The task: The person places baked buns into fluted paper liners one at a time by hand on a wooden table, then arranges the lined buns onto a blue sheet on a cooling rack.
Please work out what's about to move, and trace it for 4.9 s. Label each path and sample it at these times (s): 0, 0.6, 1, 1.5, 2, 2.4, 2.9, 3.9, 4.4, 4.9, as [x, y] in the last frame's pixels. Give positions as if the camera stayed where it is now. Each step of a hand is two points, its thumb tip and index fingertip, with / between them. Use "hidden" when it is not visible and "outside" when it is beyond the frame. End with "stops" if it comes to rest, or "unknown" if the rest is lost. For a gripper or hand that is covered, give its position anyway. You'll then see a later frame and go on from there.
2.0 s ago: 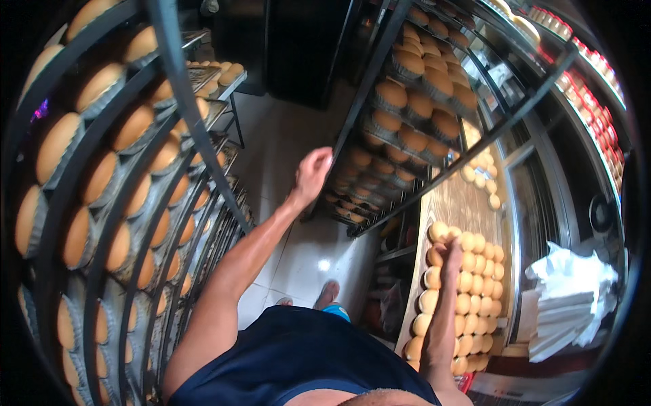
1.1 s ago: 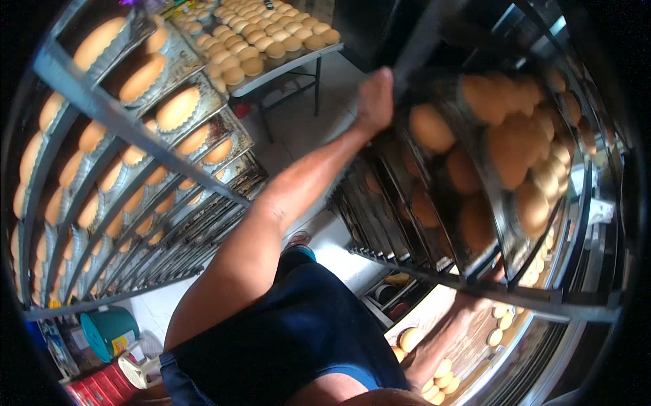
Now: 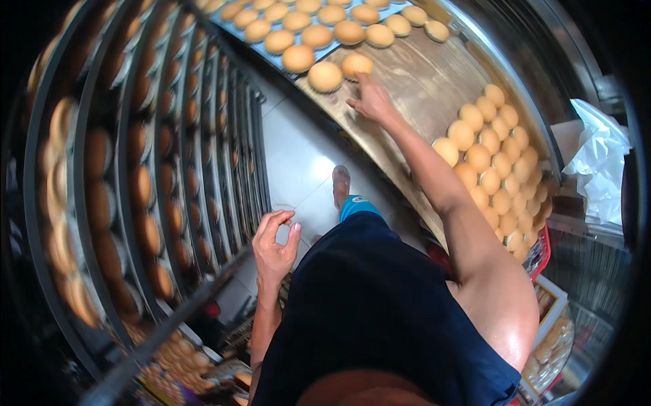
stack of fluted metal molds: [357, 73] [369, 82] [397, 75] [374, 48] [389, 44] [408, 70] [420, 63] [373, 34] [388, 76] [393, 53]
round golden bun: [357, 66] [378, 78] [409, 79] [481, 75] stops
round golden bun: [437, 30] [437, 30] [437, 30] [437, 30] [433, 34] [419, 70] [428, 73] [472, 86] stops
round golden bun: [379, 36] [379, 36] [379, 36] [379, 36] [379, 36] [379, 36] [379, 36] [373, 38] [401, 74] [454, 89]
left hand: [295, 224]/[290, 213] [360, 99]/[356, 67] [401, 91]/[409, 67] [375, 58]/[375, 39] [383, 34]/[388, 44] [414, 61]/[418, 67] [429, 57]/[429, 63] [363, 18]/[384, 36] [391, 61]/[398, 69] [383, 29]/[407, 49]
right hand: [348, 97]/[356, 73] [363, 80]/[371, 72] [406, 79]/[403, 78] [471, 76]/[487, 70] [433, 43]/[432, 27] [409, 71]/[414, 62] [420, 67]/[426, 55] [371, 53]/[370, 29] [384, 81]/[399, 65] [446, 96]/[460, 84]

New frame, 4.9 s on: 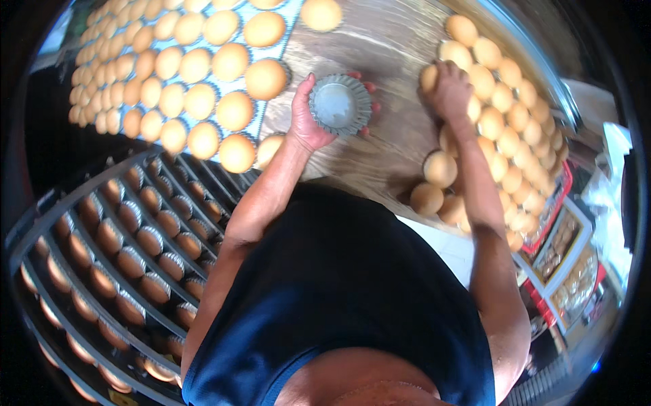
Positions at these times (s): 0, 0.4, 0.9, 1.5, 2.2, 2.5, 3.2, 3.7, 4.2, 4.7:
stack of fluted metal molds: [339, 105] [302, 105] [327, 146] [364, 206] [389, 272] [395, 282] [397, 287] [406, 283] [399, 294] [399, 264]
left hand: [307, 73]/[353, 72] [265, 84]/[314, 59] [320, 144]/[353, 106] [364, 239]/[400, 173] [389, 319]/[431, 257] [390, 327]/[438, 270] [392, 337]/[444, 278] [395, 333]/[448, 259] [380, 345]/[436, 269] [392, 217]/[436, 241]
right hand: [425, 88]/[440, 63] [340, 100]/[331, 72] [348, 131]/[352, 107] [373, 193]/[384, 162] [393, 258]/[407, 231] [401, 270]/[417, 242] [400, 269]/[418, 244] [407, 269]/[427, 245] [405, 268]/[431, 236] [411, 273]/[437, 255]

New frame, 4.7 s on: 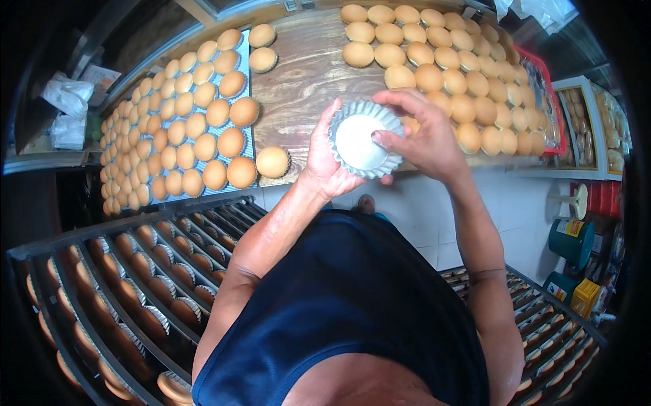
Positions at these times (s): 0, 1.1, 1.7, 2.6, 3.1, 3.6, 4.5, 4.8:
stack of fluted metal molds: [365, 139] [382, 162] [380, 164] [387, 167] [380, 163] [373, 160] [376, 155] [381, 159]
left hand: [323, 100]/[382, 104] [366, 113]/[410, 143] [366, 115]/[409, 143] [375, 115]/[412, 136] [371, 114]/[406, 133] [364, 122]/[402, 138] [362, 123]/[396, 121] [376, 128]/[401, 128]
right hand: [377, 134]/[378, 100] [382, 135]/[383, 120] [376, 138]/[382, 123] [386, 135]/[393, 133] [385, 136]/[385, 124] [372, 156]/[380, 115] [395, 141]/[398, 119] [398, 135]/[403, 124]

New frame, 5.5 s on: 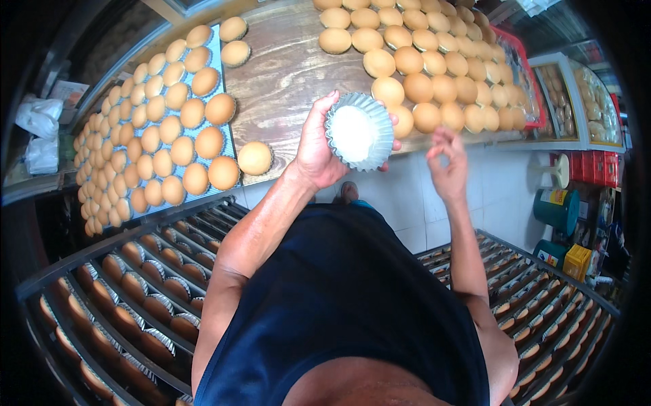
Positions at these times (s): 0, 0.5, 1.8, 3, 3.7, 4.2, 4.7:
stack of fluted metal molds: [359, 131] [360, 146] [332, 146] [334, 151] [215, 180] [286, 129] [296, 97]
round golden bun: [255, 158] [255, 158] [255, 158] [255, 158] [257, 156] [304, 122] [315, 88]
left hand: [330, 91]/[382, 104] [324, 98]/[389, 115] [306, 116]/[349, 120] [307, 126]/[340, 124] [207, 172]/[204, 159] [286, 117]/[293, 106] [290, 83]/[292, 79]
right hand: [427, 154]/[428, 151] [426, 151]/[429, 137] [390, 168]/[393, 157] [342, 108]/[328, 119] [270, 170]/[245, 151] [293, 139]/[294, 108] [299, 92]/[303, 73]

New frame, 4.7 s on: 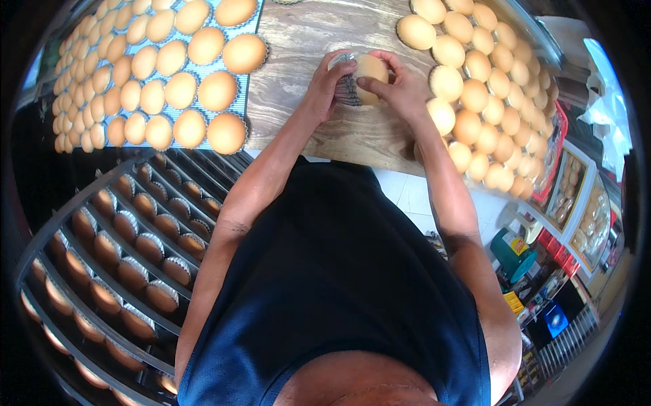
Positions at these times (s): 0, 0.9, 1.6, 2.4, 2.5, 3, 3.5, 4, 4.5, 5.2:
stack of fluted metal molds: [346, 80] [322, 95] [298, 112] [250, 134] [269, 120] [349, 122] [307, 117] [336, 129] [356, 145] [353, 134]
round golden bun: [371, 78] [415, 64] stops
round golden bun: [244, 54] [244, 54] [244, 54] [277, 72] [287, 97] [389, 131] [408, 148] [427, 167] stops
left hand: [349, 64]/[349, 53] [291, 61]/[335, 59] [268, 87]/[319, 70] [233, 128]/[241, 106] [256, 111]/[264, 90] [354, 109]/[363, 96] [269, 100]/[316, 75] [320, 82]/[350, 91] [361, 100]/[389, 119] [344, 85]/[389, 108]
right hand: [356, 82]/[367, 57] [310, 96]/[319, 26] [310, 92]/[332, 35] [281, 94]/[267, 63] [292, 127]/[277, 86] [373, 141]/[393, 111] [331, 98]/[331, 71] [350, 95]/[355, 84] [381, 117]/[383, 108] [380, 110]/[381, 103]

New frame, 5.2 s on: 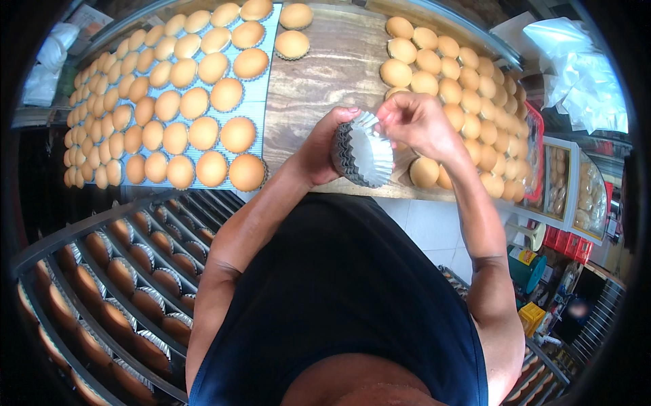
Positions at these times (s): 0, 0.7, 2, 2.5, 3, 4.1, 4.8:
left hand: [354, 111]/[387, 127] [363, 110]/[392, 123] [357, 99]/[395, 113] [362, 128]/[391, 111] [354, 121]/[387, 104] [365, 148]/[383, 94] [368, 163]/[379, 94]
right hand: [381, 129]/[380, 125] [380, 127]/[386, 122] [384, 119]/[387, 109] [371, 128]/[370, 100] [372, 131]/[377, 102] [379, 128]/[386, 106] [355, 145]/[378, 98]

